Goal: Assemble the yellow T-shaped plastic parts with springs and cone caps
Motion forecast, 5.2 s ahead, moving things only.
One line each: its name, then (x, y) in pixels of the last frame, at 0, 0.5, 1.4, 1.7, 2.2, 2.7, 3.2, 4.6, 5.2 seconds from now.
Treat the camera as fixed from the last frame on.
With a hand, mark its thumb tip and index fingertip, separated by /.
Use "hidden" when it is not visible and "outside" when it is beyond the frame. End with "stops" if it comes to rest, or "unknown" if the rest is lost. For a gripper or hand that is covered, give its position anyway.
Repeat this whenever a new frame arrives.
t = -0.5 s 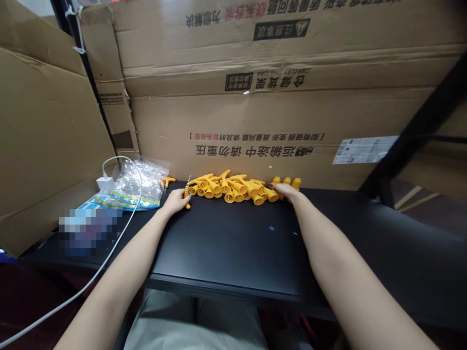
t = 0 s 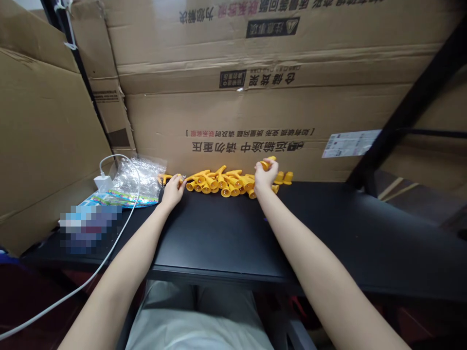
yellow T-shaped part with metal spiral: (182, 182) (187, 189) (187, 190) (190, 189) (191, 187) stops
yellow cone cap: (268, 163) (233, 173) (214, 186) stops
left hand: (184, 181)/(186, 180) (191, 191)/(191, 186) (185, 192)/(184, 187) (188, 192)/(189, 185) (190, 190)/(191, 184) (190, 190)/(191, 185) (189, 190)/(191, 184) (195, 187)/(193, 184) (196, 186)/(193, 184)
right hand: (259, 164)/(263, 159) (227, 178)/(232, 172) (217, 192)/(216, 183) (213, 190)/(211, 183) (215, 180)/(217, 184) (212, 188)/(216, 187) (215, 178)/(216, 190) (214, 183)/(214, 180) (215, 178)/(219, 189)

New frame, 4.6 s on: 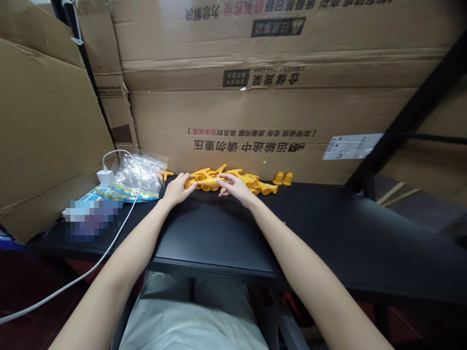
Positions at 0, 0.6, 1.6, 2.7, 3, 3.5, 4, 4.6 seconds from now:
yellow T-shaped part with metal spiral: (193, 183) (194, 183) (194, 182) (196, 183) (196, 183) (226, 156) (235, 162) hidden
yellow cone cap: (212, 183) (211, 183) (210, 183) (213, 184) (210, 184) (242, 166) (247, 171) hidden
left hand: (196, 183)/(193, 181) (196, 183)/(194, 181) (196, 182)/(194, 180) (197, 182)/(196, 181) (196, 182)/(195, 181) (195, 180)/(189, 164) (196, 183)/(194, 171) (196, 188)/(195, 181)
right hand: (215, 180)/(215, 177) (215, 175)/(219, 186) (213, 183)/(216, 184) (220, 172)/(216, 188) (214, 182)/(213, 183) (237, 168)/(243, 164) (245, 175)/(246, 165) (224, 184)/(224, 171)

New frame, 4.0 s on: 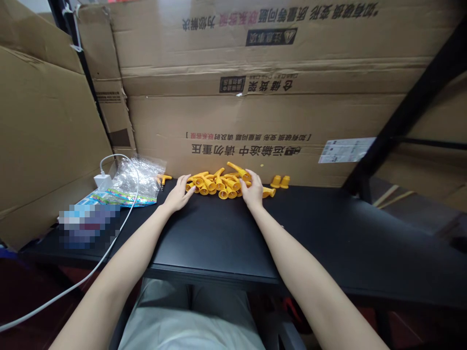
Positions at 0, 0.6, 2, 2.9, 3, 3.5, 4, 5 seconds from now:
yellow T-shaped part with metal spiral: (164, 178) (164, 178) (175, 185) (173, 185) (173, 186) (179, 190) (177, 186) (172, 180)
left hand: (194, 187)/(192, 175) (194, 192)/(193, 185) (177, 192)/(176, 196) (170, 179)/(171, 175) (170, 177)/(170, 173) (180, 190)/(180, 186) (179, 184)/(178, 185) (175, 178)/(173, 178)
right hand: (242, 179)/(244, 169) (222, 188)/(221, 174) unknown

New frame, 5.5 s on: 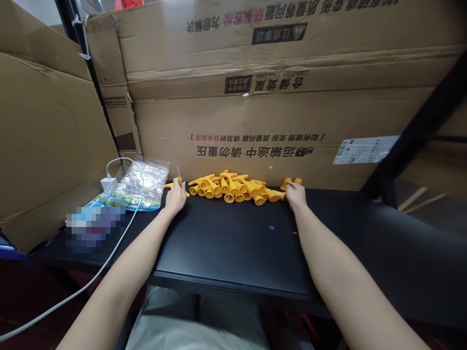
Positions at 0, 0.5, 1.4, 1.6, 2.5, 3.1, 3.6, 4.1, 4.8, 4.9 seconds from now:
yellow T-shaped part with metal spiral: (181, 185) (180, 183) (186, 185) (187, 184) (188, 188) (189, 188) (191, 189) (198, 190) stops
yellow cone cap: (287, 183) (287, 183) (270, 160) (248, 166) (218, 190) (219, 190) (218, 190) stops
left hand: (184, 183)/(182, 182) (184, 181)/(180, 176) (186, 188)/(189, 182) (188, 188)/(192, 183) (189, 192)/(190, 186) (188, 193)/(189, 187) (191, 192)/(192, 187) (196, 194)/(199, 187) stops

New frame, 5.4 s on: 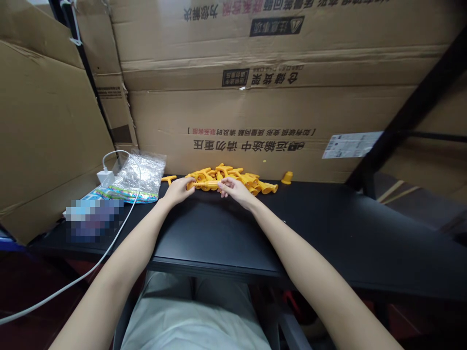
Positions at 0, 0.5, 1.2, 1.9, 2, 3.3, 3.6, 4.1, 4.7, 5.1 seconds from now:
yellow T-shaped part with metal spiral: (194, 184) (192, 186) (196, 182) (195, 182) (195, 181) (197, 183) (196, 183) (197, 182) (197, 180) (223, 159)
yellow cone cap: (212, 185) (211, 185) (213, 184) (215, 182) (215, 181) (216, 184) (215, 184) (215, 185) (215, 183) (240, 168)
left hand: (193, 187)/(196, 182) (191, 189)/(194, 187) (193, 186)/(196, 181) (199, 186)/(196, 181) (200, 186)/(196, 181) (200, 187)/(197, 183) (200, 187)/(197, 183) (201, 189)/(197, 181) (202, 187)/(199, 178) (201, 185)/(200, 169)
right hand: (215, 184)/(220, 185) (215, 191)/(217, 182) (218, 176)/(223, 189) (215, 185)/(216, 178) (215, 186)/(216, 178) (214, 188)/(218, 184) (214, 188)/(218, 184) (214, 185)/(220, 189) (215, 182)/(220, 186) (244, 164)/(246, 170)

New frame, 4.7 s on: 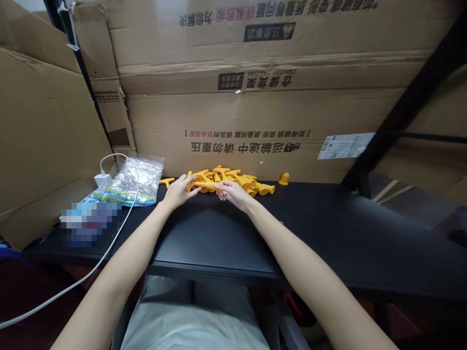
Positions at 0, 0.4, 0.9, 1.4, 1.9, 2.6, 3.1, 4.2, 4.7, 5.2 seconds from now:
yellow T-shaped part with metal spiral: (195, 183) (220, 161) (242, 160) hidden hidden hidden hidden hidden hidden hidden
yellow cone cap: (212, 185) (237, 170) (253, 172) hidden hidden hidden hidden hidden hidden hidden
yellow T-shaped part with metal spiral: (167, 182) (167, 182) (167, 182) (167, 182) (168, 181) (179, 186) (183, 191) (185, 194) (191, 198) (194, 197)
yellow cone cap: (284, 179) (284, 179) (284, 179) (284, 179) (284, 179) (284, 179) (284, 179) (284, 179) (283, 181) (293, 181)
left hand: (199, 190)/(197, 180) (198, 187)/(198, 171) (197, 187)/(198, 176) (196, 188)/(199, 178) (168, 192)/(172, 184) (178, 190)/(182, 186) (179, 194)/(183, 188) (177, 197)/(182, 194) (185, 200)/(189, 198) (188, 199)/(190, 197)
right hand: (212, 184)/(218, 188) (241, 166)/(243, 172) (246, 173)/(252, 170) (234, 185)/(241, 166) (235, 184)/(239, 166) (235, 185)/(236, 169) (235, 182)/(237, 167) (275, 179)/(275, 180) (276, 188)/(278, 184) (281, 186)/(287, 182)

